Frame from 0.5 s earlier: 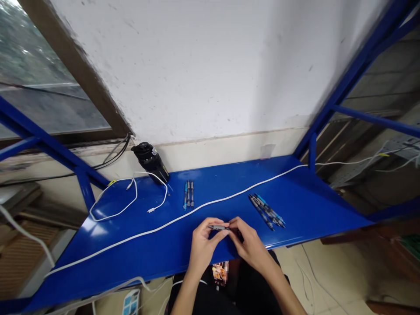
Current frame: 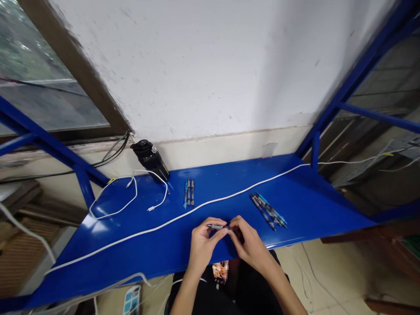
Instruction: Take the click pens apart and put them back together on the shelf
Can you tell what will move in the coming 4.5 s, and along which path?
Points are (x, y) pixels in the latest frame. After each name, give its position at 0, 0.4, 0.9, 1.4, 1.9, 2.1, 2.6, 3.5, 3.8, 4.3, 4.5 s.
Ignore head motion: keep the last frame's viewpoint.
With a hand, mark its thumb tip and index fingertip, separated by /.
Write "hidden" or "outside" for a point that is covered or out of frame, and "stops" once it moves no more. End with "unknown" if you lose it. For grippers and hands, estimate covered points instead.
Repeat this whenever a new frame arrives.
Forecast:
left hand: (226, 229)/(225, 226) (226, 227)/(226, 226) (226, 227)/(225, 226) (225, 226)/(225, 225) (223, 224)/(225, 223) (223, 224)/(225, 224) (222, 222)/(224, 221) stops
right hand: (230, 232)/(227, 230) (230, 232)/(227, 231) (231, 232)/(225, 233) (229, 232)/(226, 233) (228, 232)/(227, 232) (230, 231)/(227, 237) (229, 231)/(226, 227) (228, 232)/(225, 230) (228, 230)/(226, 234) (229, 232)/(225, 238) (228, 231)/(226, 239)

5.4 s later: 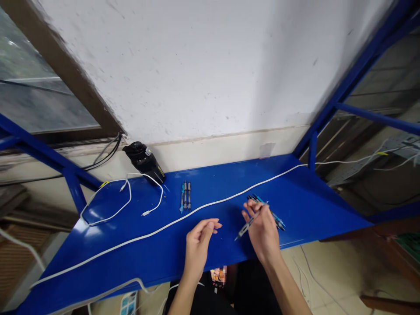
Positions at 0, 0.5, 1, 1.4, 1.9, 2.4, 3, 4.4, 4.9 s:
grey and black click pen: (249, 223) (264, 214) (265, 216) (247, 201) (204, 187) (196, 192) stops
blue-grey and black click pen: (260, 215) (260, 215) (260, 215) (260, 215) (260, 215) (260, 215) hidden (242, 225) (221, 234)
right hand: (264, 206)/(255, 211) (282, 199)/(280, 216) (288, 199)/(284, 218) (265, 190)/(251, 198) (196, 195)/(199, 184) (197, 207)/(194, 199) (251, 218)/(253, 212) (244, 228)/(237, 224) (223, 234)/(222, 245)

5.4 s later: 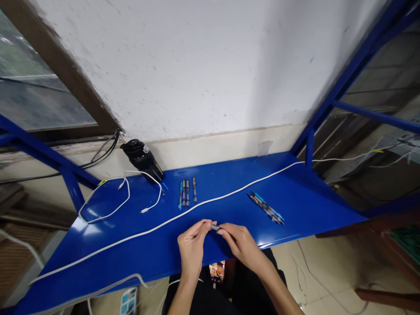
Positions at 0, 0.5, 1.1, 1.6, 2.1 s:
right hand: (220, 231)/(213, 234) (223, 227)/(221, 239) (223, 227)/(215, 230) (222, 228)/(220, 234) (223, 228)/(217, 229)

